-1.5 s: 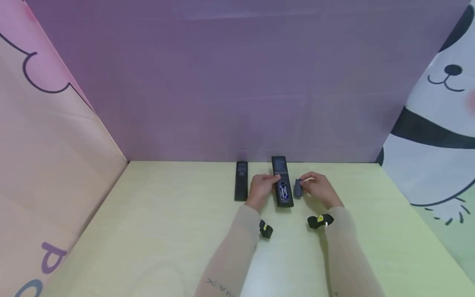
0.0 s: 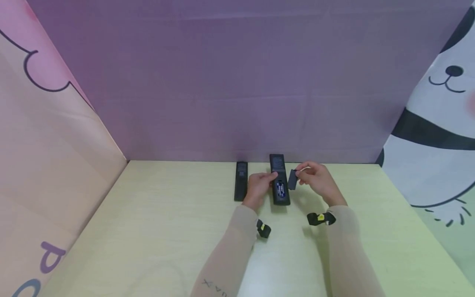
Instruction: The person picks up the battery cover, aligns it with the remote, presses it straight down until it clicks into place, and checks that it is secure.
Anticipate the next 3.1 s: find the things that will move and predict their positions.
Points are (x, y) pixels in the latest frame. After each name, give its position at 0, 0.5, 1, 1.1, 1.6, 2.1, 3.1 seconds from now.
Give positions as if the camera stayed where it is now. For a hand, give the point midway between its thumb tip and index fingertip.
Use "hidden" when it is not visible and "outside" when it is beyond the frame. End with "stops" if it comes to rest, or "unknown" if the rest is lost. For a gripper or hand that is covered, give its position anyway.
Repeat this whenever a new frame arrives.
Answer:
small black battery cover: (292, 180) (291, 179) (290, 181) (289, 181) (287, 183) (284, 184) (283, 186)
right hand: (297, 171) (296, 171) (295, 172) (294, 172) (292, 174) (290, 175) (287, 178)

